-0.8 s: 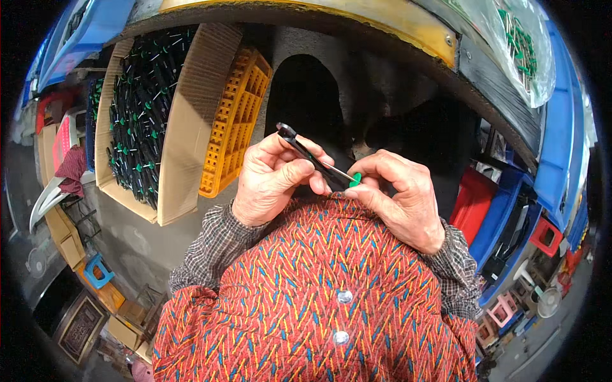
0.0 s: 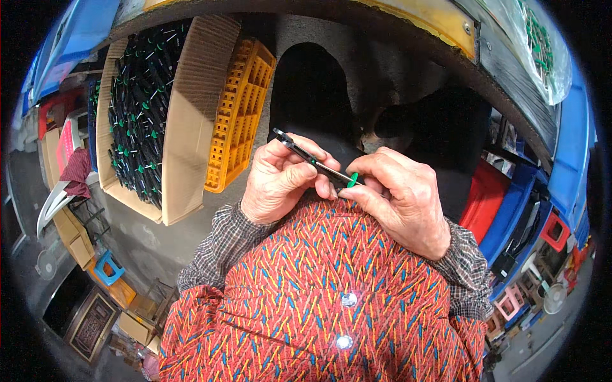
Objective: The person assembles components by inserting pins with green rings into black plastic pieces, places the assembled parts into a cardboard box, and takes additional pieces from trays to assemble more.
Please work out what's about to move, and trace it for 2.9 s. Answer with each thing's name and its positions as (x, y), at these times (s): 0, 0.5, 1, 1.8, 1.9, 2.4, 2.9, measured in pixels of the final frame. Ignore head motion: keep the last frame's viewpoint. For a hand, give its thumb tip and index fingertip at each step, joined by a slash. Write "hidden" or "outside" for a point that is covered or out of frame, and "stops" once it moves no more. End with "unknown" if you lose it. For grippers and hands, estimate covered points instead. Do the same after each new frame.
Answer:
long black plastic piece: (312, 161) (307, 159) (302, 163) (300, 162) (298, 163) (301, 164) (301, 168)
metal pin with green ring: (352, 180) (344, 177) (337, 180) (338, 180) (334, 179) (332, 179) (332, 186)
left hand: (306, 170)/(318, 151) (302, 169)/(314, 151) (299, 171)/(307, 153) (293, 169)/(302, 152) (293, 169)/(300, 153) (296, 172)/(306, 156) (299, 176)/(308, 161)
right hand: (349, 194)/(356, 172) (342, 192)/(346, 169) (336, 194)/(343, 178) (331, 192)/(336, 175) (332, 191)/(335, 173) (326, 192)/(330, 173) (327, 198)/(328, 181)

